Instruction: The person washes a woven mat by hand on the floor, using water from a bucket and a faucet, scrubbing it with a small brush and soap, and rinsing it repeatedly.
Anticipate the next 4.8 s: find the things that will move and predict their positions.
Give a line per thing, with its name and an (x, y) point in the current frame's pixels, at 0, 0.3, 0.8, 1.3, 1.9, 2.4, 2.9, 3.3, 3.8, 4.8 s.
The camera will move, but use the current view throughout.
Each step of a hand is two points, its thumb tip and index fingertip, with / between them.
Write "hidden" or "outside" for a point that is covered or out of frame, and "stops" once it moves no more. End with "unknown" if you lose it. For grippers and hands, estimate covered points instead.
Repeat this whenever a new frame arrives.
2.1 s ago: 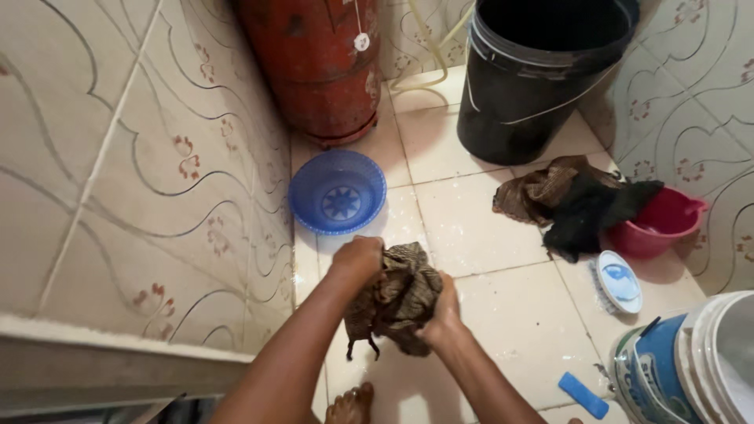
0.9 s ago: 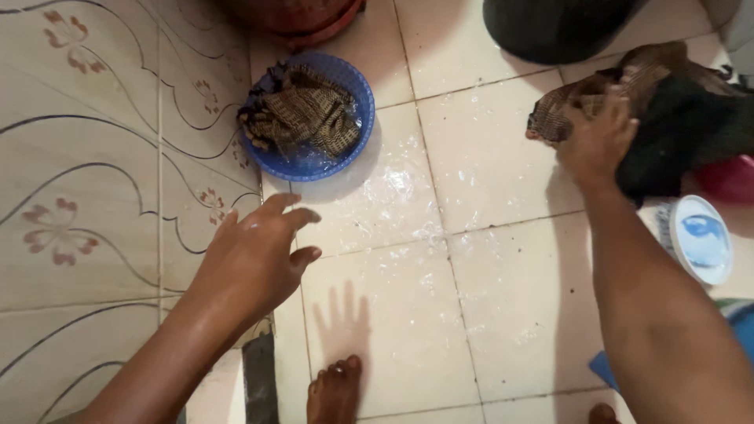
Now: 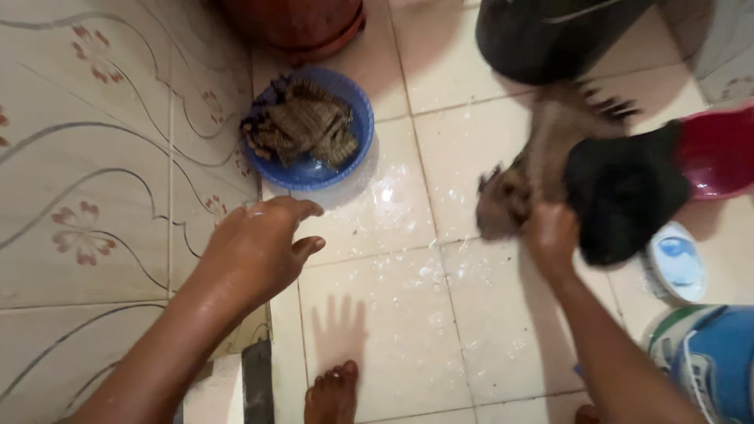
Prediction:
brown woven mat with orange edges: (544, 159) (514, 203) (456, 252) (448, 278) (450, 295) (472, 295) (465, 316) (576, 275) outside (727, 350)
left hand: (321, 243)/(318, 209) (304, 236)/(302, 200) (383, 335)/(383, 201) (384, 254)/(395, 244) (417, 222)/(406, 204) (476, 223)/(466, 210) (501, 267)/(519, 245) (514, 267)/(523, 182) (490, 254)/(501, 217) (476, 277)/(474, 250)
right hand: (537, 218)/(537, 212) (544, 214)/(544, 204) (553, 198)/(548, 192) (581, 243)/(555, 232) outside outside (493, 321)/(538, 249) outside unknown

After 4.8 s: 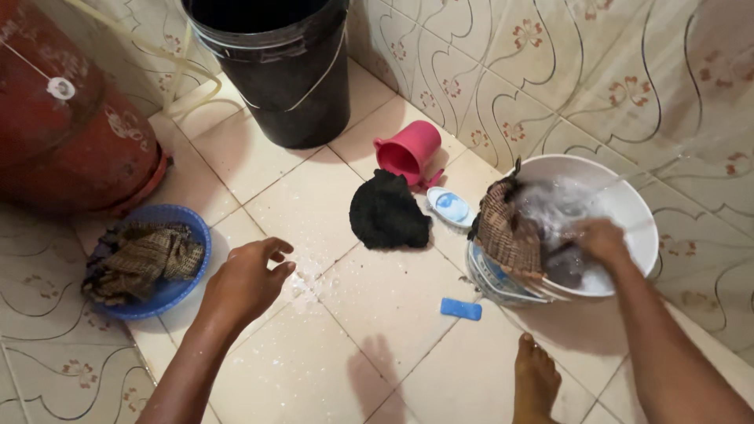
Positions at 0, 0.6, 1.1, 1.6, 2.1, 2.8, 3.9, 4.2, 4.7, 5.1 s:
brown woven mat with orange edges: (518, 230) (526, 242) (539, 242) (559, 238) (537, 242) (557, 240) (550, 237) (540, 230) (566, 247) (569, 239)
left hand: (290, 268)/(287, 255) (289, 265)/(285, 252) (278, 275)/(273, 262) (275, 275)/(273, 262) (289, 279)/(285, 267) (310, 271)/(306, 259) (331, 269)/(327, 257) (326, 272)/(323, 260) stops
right hand: (586, 246)/(570, 228) (520, 227)/(518, 208) (516, 262)/(515, 243) (590, 213)/(580, 200) (523, 271)/(528, 240) (570, 221)/(578, 192) (567, 224)/(565, 199) (535, 265)/(548, 221) (560, 256)/(553, 241) (600, 210)/(567, 186)

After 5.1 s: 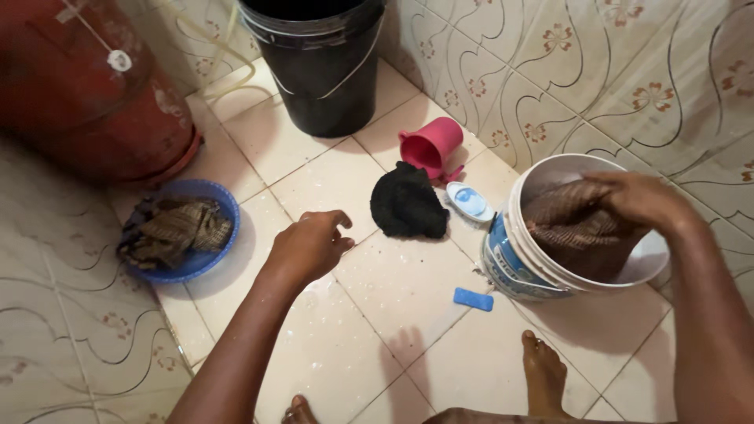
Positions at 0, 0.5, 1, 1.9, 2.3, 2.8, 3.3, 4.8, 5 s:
brown woven mat with orange edges: (580, 226) (455, 192) (341, 285) (341, 285) (341, 285) (341, 285) (341, 285) (319, 239) (317, 239)
black cloth: (408, 204) (408, 204) (408, 204) (408, 204) (408, 204) (408, 204) (408, 204) (402, 151) (423, 131)
left hand: (350, 243)/(345, 230) (363, 278)/(345, 206) (328, 253)/(311, 218) (353, 228)/(348, 183) (343, 193)/(337, 122) (329, 201)/(324, 143) (259, 294)/(256, 275) (374, 275)/(305, 282) (373, 275)/(304, 282)
right hand: (610, 201)/(579, 177) (498, 129)/(462, 94) (514, 137)/(493, 107) outside outside (707, 60)/(709, 56) (577, 185)/(563, 187) (421, 170)/(402, 152) (435, 141)/(426, 124)

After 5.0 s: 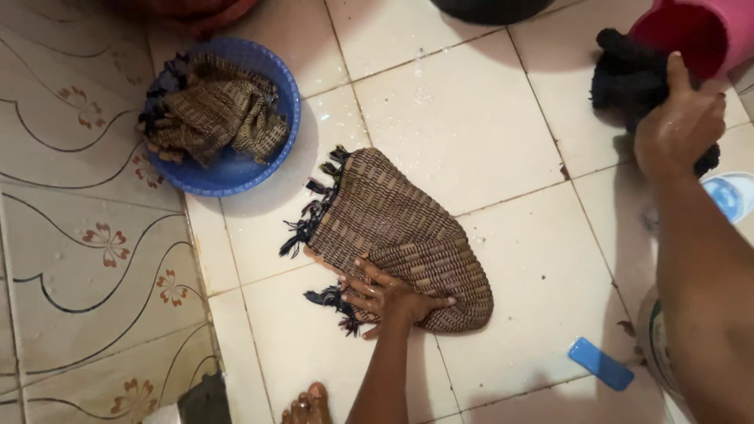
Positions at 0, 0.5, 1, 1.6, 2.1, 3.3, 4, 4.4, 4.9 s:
brown woven mat with orange edges: (395, 241) (381, 249) (395, 380) outside hidden (426, 293) (426, 316) (384, 338) (402, 275)
black cloth: (642, 92) (623, 137) stops
left hand: (453, 298)/(355, 266) (453, 298)/(359, 267) (382, 345)/(357, 312) outside/(344, 335) outside/(252, 378) (422, 244)/(387, 217) (346, 293)/(342, 284) (321, 321)/(276, 349) (222, 285)/(206, 256)
right hand: (651, 116)/(652, 78) (397, 247)/(427, 198) (433, 307)/(461, 267) (441, 302)/(385, 338) unknown

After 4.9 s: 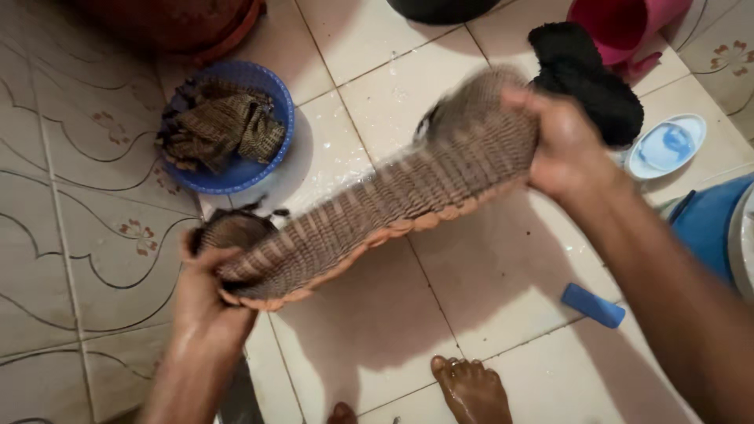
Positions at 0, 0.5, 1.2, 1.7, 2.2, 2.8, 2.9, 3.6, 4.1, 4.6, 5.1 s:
brown woven mat with orange edges: (383, 206) (395, 204) (393, 200) (393, 200) (393, 200) (393, 200) (393, 200) (393, 200) (393, 200) (393, 200) (418, 189)
blue soap bar: (593, 305) (553, 286) (492, 256) (377, 251) stops
left hand: (238, 250)/(222, 234) (390, 364)/(385, 357) (385, 319)/(366, 290) (391, 317)/(372, 272) (417, 218)/(422, 208) (368, 344)/(292, 297) (370, 346)/(296, 296) (376, 326)/(298, 285) (374, 331)/(297, 286) stops
right hand: (509, 95)/(480, 100) (522, 228)/(537, 182) (512, 292)/(501, 269) (460, 381)/(457, 370) (467, 274)/(447, 265) (336, 311)/(317, 279) (341, 296)/(319, 272) (455, 196)/(467, 163) (391, 207)/(384, 182) (389, 301)/(370, 267) (503, 125)/(537, 96)

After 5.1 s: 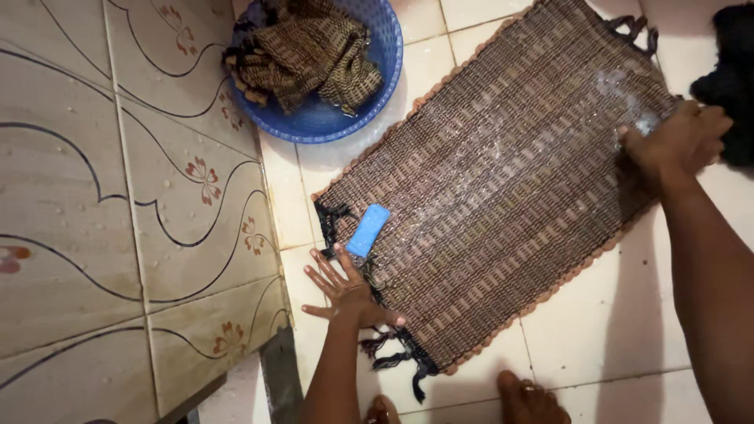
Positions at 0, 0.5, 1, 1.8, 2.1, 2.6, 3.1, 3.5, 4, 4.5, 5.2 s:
brown woven mat with orange edges: (501, 177) (536, 190) (523, 199) (523, 199) (523, 199) (523, 199) (523, 199) (521, 195) (548, 191) (512, 244) (510, 212)
blue soap bar: (368, 231) (368, 231) (388, 185) (564, 147) (685, 145) stops
left hand: (407, 323)/(332, 248) (401, 324)/(330, 245) (393, 324)/(322, 249) (394, 333)/(325, 255) (388, 327)/(323, 244) (384, 317)/(318, 247) (379, 324)/(315, 249) (379, 306)/(375, 254) (433, 262)/(413, 274) (428, 306)/(403, 216) (456, 275)/(396, 190)
right hand: (627, 130)/(691, 108) (650, 149)/(688, 120) (372, 231)/(347, 204) (541, 154)/(559, 121) (427, 298)/(418, 266) (419, 296)/(419, 254) (550, 163)/(558, 124) (551, 203)/(572, 169) (497, 233)/(491, 202) (400, 280)/(393, 258) (527, 200)/(542, 167)

